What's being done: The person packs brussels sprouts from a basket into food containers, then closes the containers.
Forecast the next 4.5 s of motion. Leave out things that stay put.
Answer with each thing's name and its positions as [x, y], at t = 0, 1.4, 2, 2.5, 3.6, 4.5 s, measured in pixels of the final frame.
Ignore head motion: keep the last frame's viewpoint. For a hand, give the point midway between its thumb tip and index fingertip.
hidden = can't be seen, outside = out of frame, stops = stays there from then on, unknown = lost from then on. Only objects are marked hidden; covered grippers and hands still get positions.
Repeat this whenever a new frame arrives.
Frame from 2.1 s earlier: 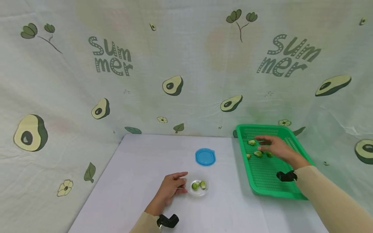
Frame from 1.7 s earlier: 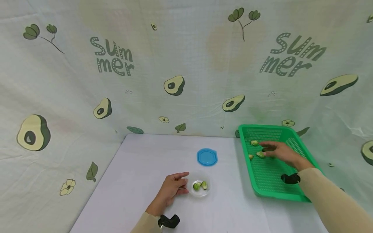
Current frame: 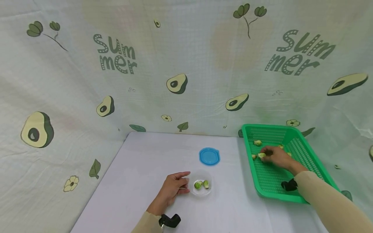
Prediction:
brussels sprout: [262, 156] [262, 145] [257, 144] [252, 146] [226, 158] [213, 167]
right hand: [263, 158] [267, 145] [262, 145] [257, 147] [229, 161] [215, 170]

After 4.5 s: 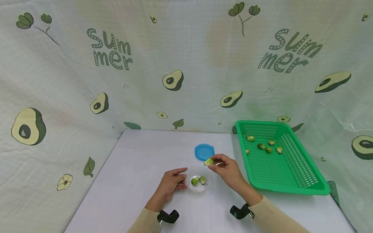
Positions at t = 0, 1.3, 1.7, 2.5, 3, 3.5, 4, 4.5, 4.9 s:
brussels sprout: [209, 162] [196, 171] [195, 173] stops
right hand: [211, 165] [196, 175] [196, 173] [197, 173] [200, 168] [213, 159] [240, 138] [255, 134] [250, 144]

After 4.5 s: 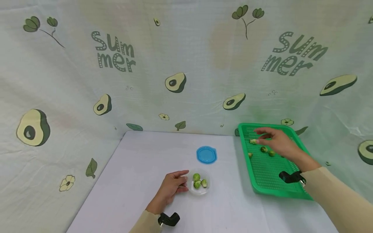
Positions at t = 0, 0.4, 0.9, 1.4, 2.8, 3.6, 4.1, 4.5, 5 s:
brussels sprout: [250, 155] [250, 155] [250, 155] [250, 154] [258, 146] [250, 145] [241, 149] [227, 158] [211, 171]
right hand: [258, 137] [253, 147] [253, 151] [251, 156] [260, 147] [253, 146] [244, 151] [229, 161] [211, 175]

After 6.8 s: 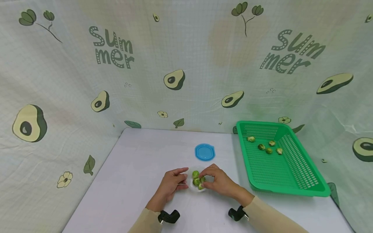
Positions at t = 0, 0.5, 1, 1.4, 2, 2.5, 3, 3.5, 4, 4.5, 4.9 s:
right hand: [201, 184] [201, 183] [203, 179] [205, 174] [229, 152] [257, 133] [267, 135] [273, 140] [272, 148] [271, 152] [270, 156]

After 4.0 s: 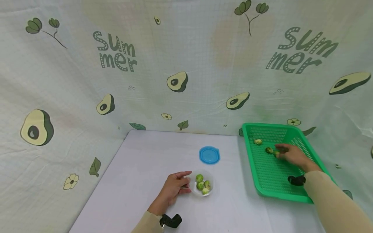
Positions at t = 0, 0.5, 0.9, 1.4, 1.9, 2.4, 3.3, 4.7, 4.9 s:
brussels sprout: [277, 154] [276, 162] [276, 161] [274, 159] [271, 153] [269, 148] [263, 145] [233, 150] [228, 153]
right hand: [280, 152] [279, 155] [278, 159] [279, 162] [275, 154] [274, 148] [268, 146] [238, 152] [233, 155]

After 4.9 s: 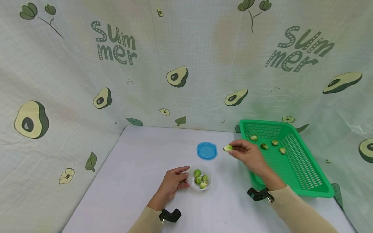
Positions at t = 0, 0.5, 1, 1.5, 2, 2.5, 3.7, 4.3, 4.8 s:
brussels sprout: [228, 148] [215, 159] [205, 170] [199, 175] [198, 178] stops
right hand: [231, 151] [218, 163] [207, 173] [201, 178] [200, 181] [200, 182] [202, 174] [208, 167] [223, 156]

